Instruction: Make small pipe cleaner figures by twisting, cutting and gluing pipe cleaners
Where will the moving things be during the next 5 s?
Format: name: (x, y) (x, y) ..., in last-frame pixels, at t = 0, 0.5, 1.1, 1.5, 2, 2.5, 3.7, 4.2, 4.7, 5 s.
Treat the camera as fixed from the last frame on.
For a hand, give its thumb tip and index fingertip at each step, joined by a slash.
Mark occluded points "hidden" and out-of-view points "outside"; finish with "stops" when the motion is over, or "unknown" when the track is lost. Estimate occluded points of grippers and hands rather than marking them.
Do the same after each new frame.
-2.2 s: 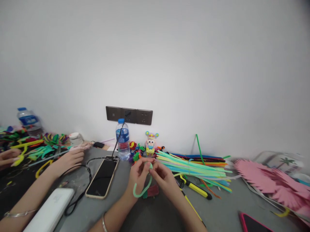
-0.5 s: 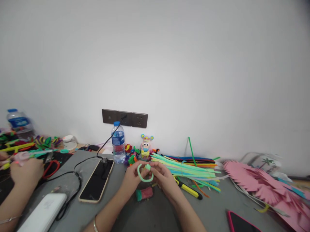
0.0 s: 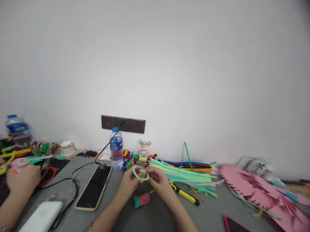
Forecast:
light green pipe cleaner with coiled end: (141, 175) (146, 172) (150, 174) (152, 177) (152, 182) (147, 183) (141, 185) (141, 183) (143, 186) (144, 185)
left hand: (146, 173)/(145, 171) (146, 172)/(146, 169) (148, 175)/(149, 173) (148, 176)/(148, 173) (147, 173)/(147, 179) (147, 173)/(144, 179) (144, 170)/(139, 177) (143, 170)/(138, 178) (144, 170)/(140, 179) (145, 171)/(142, 179)
right hand: (144, 178)/(144, 173) (151, 169)/(150, 178) (158, 165)/(159, 176) (148, 172)/(147, 175) (150, 172)/(153, 172) (152, 169)/(148, 168) (145, 175)/(147, 180) (144, 174)/(146, 174) (144, 174)/(148, 180) (146, 172)/(149, 178)

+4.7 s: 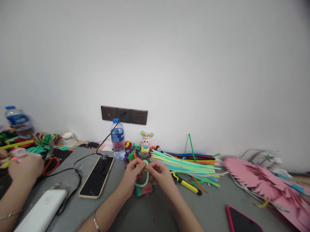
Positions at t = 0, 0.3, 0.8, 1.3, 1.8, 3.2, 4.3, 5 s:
left hand: (146, 162)/(141, 170) (147, 163)/(144, 169) (140, 160)/(142, 157) (150, 168)/(149, 160) (147, 166)/(149, 161) (147, 165)/(149, 161) (147, 166)/(149, 162) (143, 159)/(145, 156)
right hand: (146, 165)/(150, 171) (148, 163)/(151, 169) (157, 162)/(159, 167) (151, 166)/(155, 171) (151, 164)/(153, 170) (147, 167)/(152, 172) (147, 165)/(150, 170) (147, 166)/(148, 172)

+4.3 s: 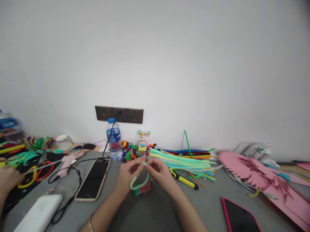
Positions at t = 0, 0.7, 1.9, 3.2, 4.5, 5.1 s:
light green pipe cleaner with coiled end: (140, 177) (140, 173) (140, 179) (141, 180) (140, 185) (140, 180)
left hand: (145, 165)/(147, 161) (141, 158)/(142, 155) (143, 161)/(145, 161) (144, 162)/(146, 156) (148, 170)/(150, 160) (143, 163)/(147, 158)
right hand: (145, 164)/(148, 169) (145, 165)/(146, 171) (139, 173)/(142, 161) (146, 169)/(143, 162) (142, 179)/(142, 171) (145, 171)/(145, 163)

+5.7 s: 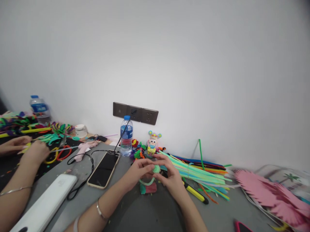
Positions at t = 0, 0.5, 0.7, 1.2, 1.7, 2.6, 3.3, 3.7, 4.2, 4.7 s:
light green pipe cleaner with coiled end: (151, 177) (153, 173) (153, 172) (153, 166) (153, 168) (153, 167) (152, 166) (151, 171) (163, 162) (161, 154)
yellow pipe cleaner roll: hidden hidden hidden (151, 162) (151, 162) (152, 162) (150, 161) (146, 160) (138, 156) (145, 171)
left hand: (156, 166)/(156, 166) (158, 167)/(154, 170) (157, 167)/(154, 169) (155, 164)/(150, 158) (155, 167)/(153, 159) (156, 164)/(151, 161) (152, 160)/(150, 156) (147, 155)/(145, 153) (141, 156)/(142, 151) (147, 174)/(152, 174)
right hand: (154, 173)/(153, 165) (156, 166)/(154, 164) (155, 166)/(154, 166) (161, 161)/(160, 165) (159, 161)/(158, 166) (161, 161)/(162, 163) (159, 162)/(161, 164) (156, 165)/(155, 167) (169, 157)/(169, 169) (168, 159)/(162, 163)

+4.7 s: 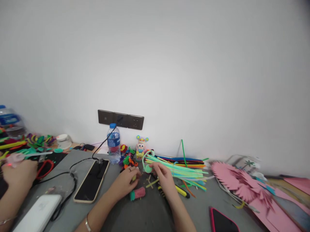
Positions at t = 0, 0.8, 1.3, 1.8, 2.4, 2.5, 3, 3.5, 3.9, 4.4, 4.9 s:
light green pipe cleaner with coiled end: (147, 162) (140, 168) stops
pink and green pipe cleaner roll: (138, 193) (142, 180) (128, 161) (121, 162) (126, 169) (126, 170) (126, 173) (128, 171) (129, 172) (125, 170) (123, 163)
yellow and black pliers: (176, 189) (168, 193) (164, 185) (160, 178) (146, 182) (145, 182) (150, 180) (149, 180) (149, 181) (153, 177) (156, 174)
left hand: (136, 180)/(141, 180) (144, 183)/(146, 179) (131, 162)/(133, 158) (131, 162)/(128, 162) (134, 170)/(134, 175) (133, 170)/(134, 175) (134, 173)/(133, 175) (131, 176)/(136, 171) (129, 177)/(136, 169) (132, 166)/(131, 166) (129, 161)/(126, 162)
right hand: (154, 164)/(149, 168) (178, 213)/(172, 188) unknown

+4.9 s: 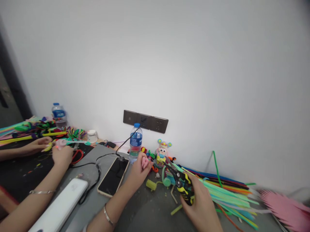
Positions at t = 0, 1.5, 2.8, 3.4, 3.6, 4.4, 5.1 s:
pink and green pipe cleaner roll: (145, 162) (151, 168) (153, 171) (153, 170) (153, 172) stops
yellow and black pliers: (182, 182) (170, 186) stops
left hand: (152, 162)/(148, 162) (155, 172)/(154, 175) (155, 174)/(153, 178) (156, 174)/(154, 178) (157, 177)/(154, 180) stops
right hand: (183, 191)/(183, 173) (177, 201)/(171, 177) (173, 198)/(171, 186) (175, 197)/(173, 181) (175, 199)/(171, 180) (175, 198)/(172, 185) (175, 199)/(172, 182)

